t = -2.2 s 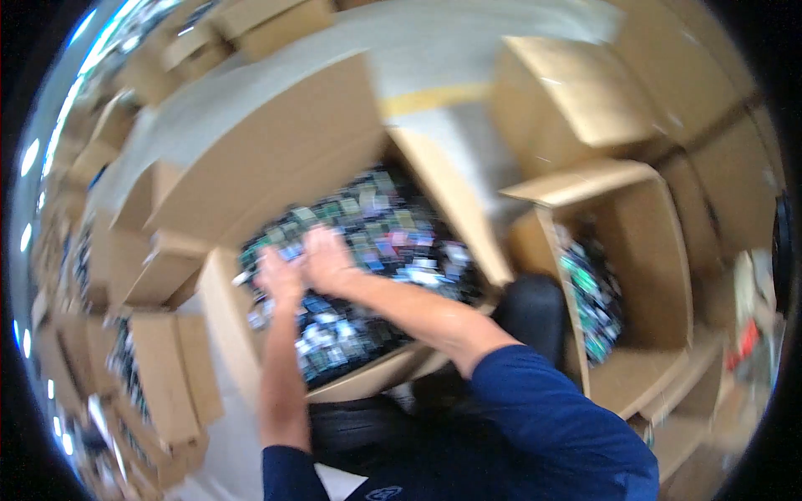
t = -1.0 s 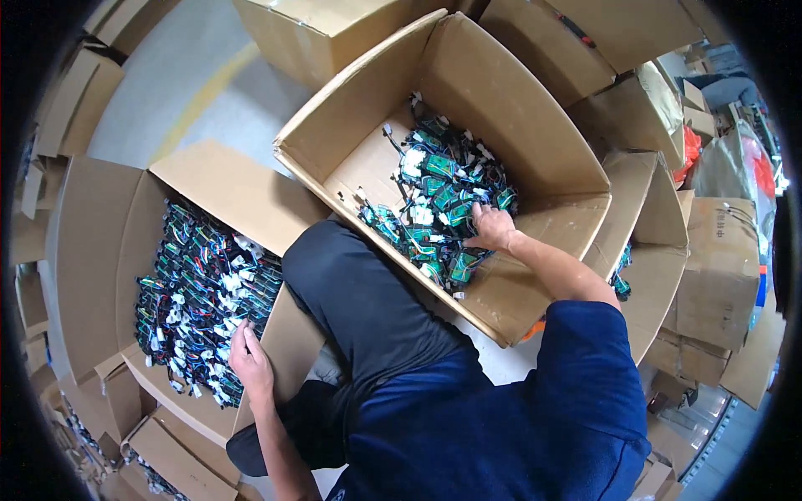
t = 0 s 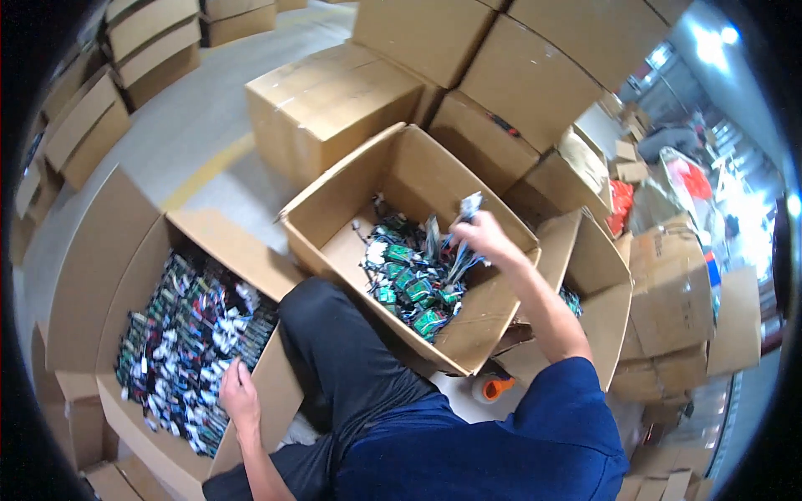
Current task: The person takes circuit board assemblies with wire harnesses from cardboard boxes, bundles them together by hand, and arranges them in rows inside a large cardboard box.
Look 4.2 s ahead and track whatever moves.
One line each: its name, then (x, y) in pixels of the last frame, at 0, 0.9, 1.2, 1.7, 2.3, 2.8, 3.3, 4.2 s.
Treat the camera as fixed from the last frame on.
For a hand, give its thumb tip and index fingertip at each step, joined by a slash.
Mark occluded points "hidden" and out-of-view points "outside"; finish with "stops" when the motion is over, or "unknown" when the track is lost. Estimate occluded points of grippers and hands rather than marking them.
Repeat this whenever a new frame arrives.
bundle of wired circuit boards: (459, 250) (285, 308) (230, 376) (206, 393) (222, 405) (221, 398) (227, 392) (239, 407)
left hand: (240, 366)/(237, 359) (174, 426)/(182, 396) (190, 392)/(210, 339) (177, 401)/(179, 379) (206, 428)/(212, 375) (188, 399)/(208, 373) (198, 395)/(221, 369) (208, 414)/(228, 385)
right hand: (456, 233)/(457, 237) (314, 226)/(305, 245) (263, 311)/(251, 326) (300, 321)/(293, 310) (260, 441)/(229, 377) (436, 290)/(439, 287) (455, 307)/(446, 301) (426, 298)/(420, 294)

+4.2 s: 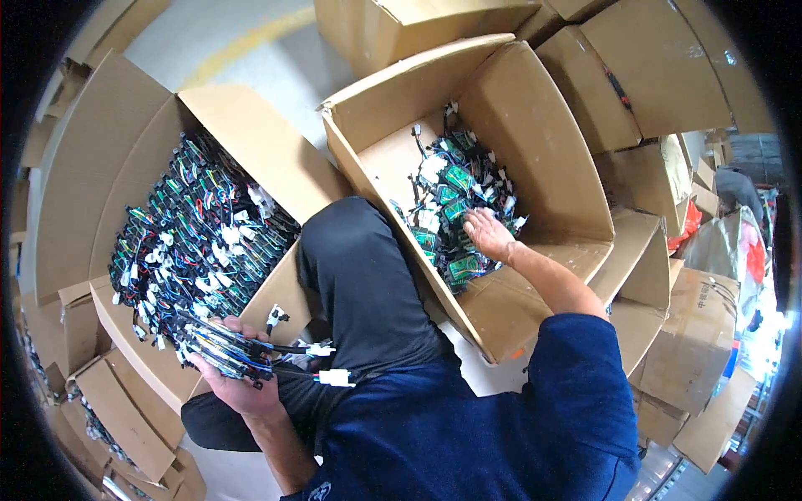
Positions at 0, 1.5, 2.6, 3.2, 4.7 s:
bundle of wired circuit boards: (226, 349) (189, 361) (226, 342) (241, 324) (248, 334)
left hand: (189, 355)/(216, 321) (163, 374)/(182, 308) (226, 361)/(245, 329) (214, 337)/(232, 306) (250, 367)/(233, 353)
right hand: (475, 236)/(470, 229) (190, 389)/(157, 338) (466, 258)/(470, 247) (484, 179)/(488, 158) (262, 351)/(266, 303)

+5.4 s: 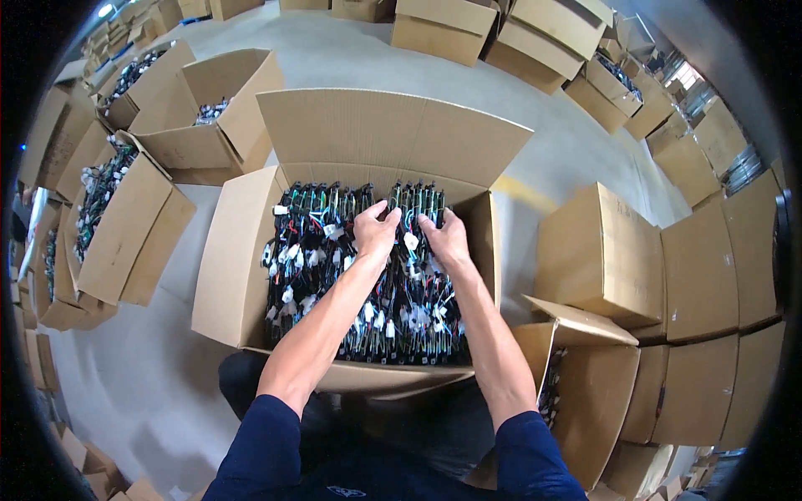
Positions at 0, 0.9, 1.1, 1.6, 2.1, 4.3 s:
left hand: (401, 211)/(390, 202) (394, 232)/(383, 220) (389, 232)/(380, 217) (388, 239)/(392, 222) (380, 347)/(374, 346) (472, 425)/(474, 421)
right hand: (426, 218)/(437, 212) (409, 229)/(436, 210) (397, 229)/(433, 209) (408, 237)/(431, 207) (570, 419)/(568, 425) (648, 426)/(641, 429)

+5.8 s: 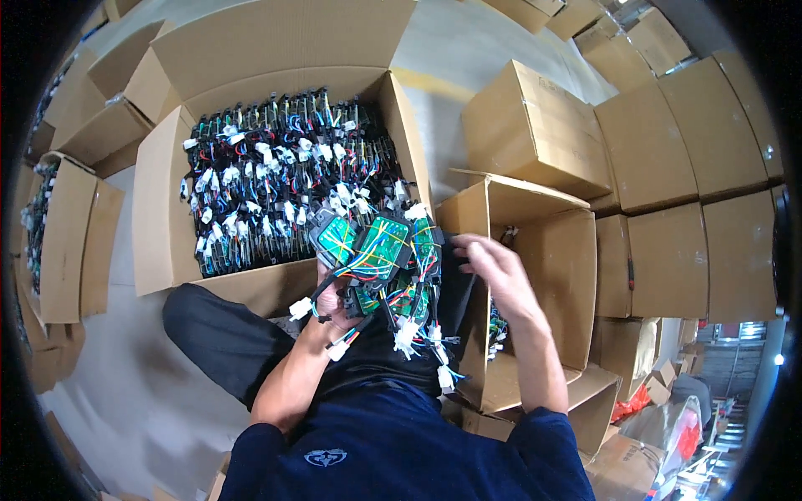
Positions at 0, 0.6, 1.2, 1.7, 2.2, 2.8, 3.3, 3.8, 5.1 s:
bundle of wired circuit boards: (378, 261) (367, 264) (356, 251) (287, 238) (321, 238) (291, 246) (326, 234) (357, 222) (370, 240)
left hand: (333, 255)/(377, 248) (314, 251)/(358, 239) (311, 250)/(337, 230) (255, 240)/(291, 214) (274, 260)/(310, 228) (254, 242)/(299, 220) (294, 247)/(323, 226) (315, 281)/(321, 223) (324, 238)/(325, 230)
right hand: (469, 249)/(459, 238) (521, 236)/(500, 223) (405, 283)/(420, 266) (469, 280)/(494, 252) (345, 255)/(351, 234) (411, 217)/(443, 181) (314, 272)/(346, 200) (350, 239)/(371, 199) (408, 213)/(383, 204)

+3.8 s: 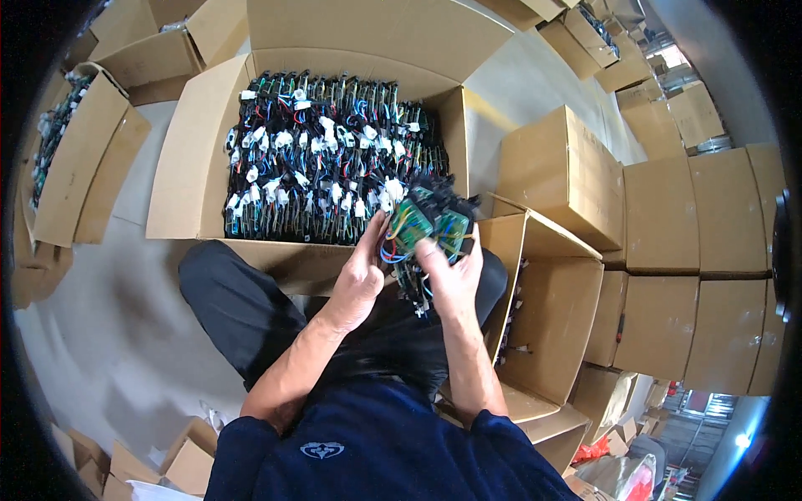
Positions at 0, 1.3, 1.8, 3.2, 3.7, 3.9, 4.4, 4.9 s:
bundle of wired circuit boards: (426, 225) (438, 246) (380, 239) (354, 280) (346, 297) (352, 294) (350, 295) (371, 285)
left hand: (381, 272)/(380, 215) (420, 236)/(411, 227) (330, 228)/(370, 223) (300, 276)/(342, 243) (287, 295)/(332, 263) (286, 293)/(328, 268) (297, 296)/(339, 275) (316, 269)/(352, 257)
right hand: (418, 240)/(442, 207) (468, 230)/(444, 214) (409, 272)/(419, 234) (372, 311)/(394, 250) (385, 338)/(388, 285) (383, 333)/(391, 289) (380, 328)/(394, 281) (392, 316)/(405, 280)

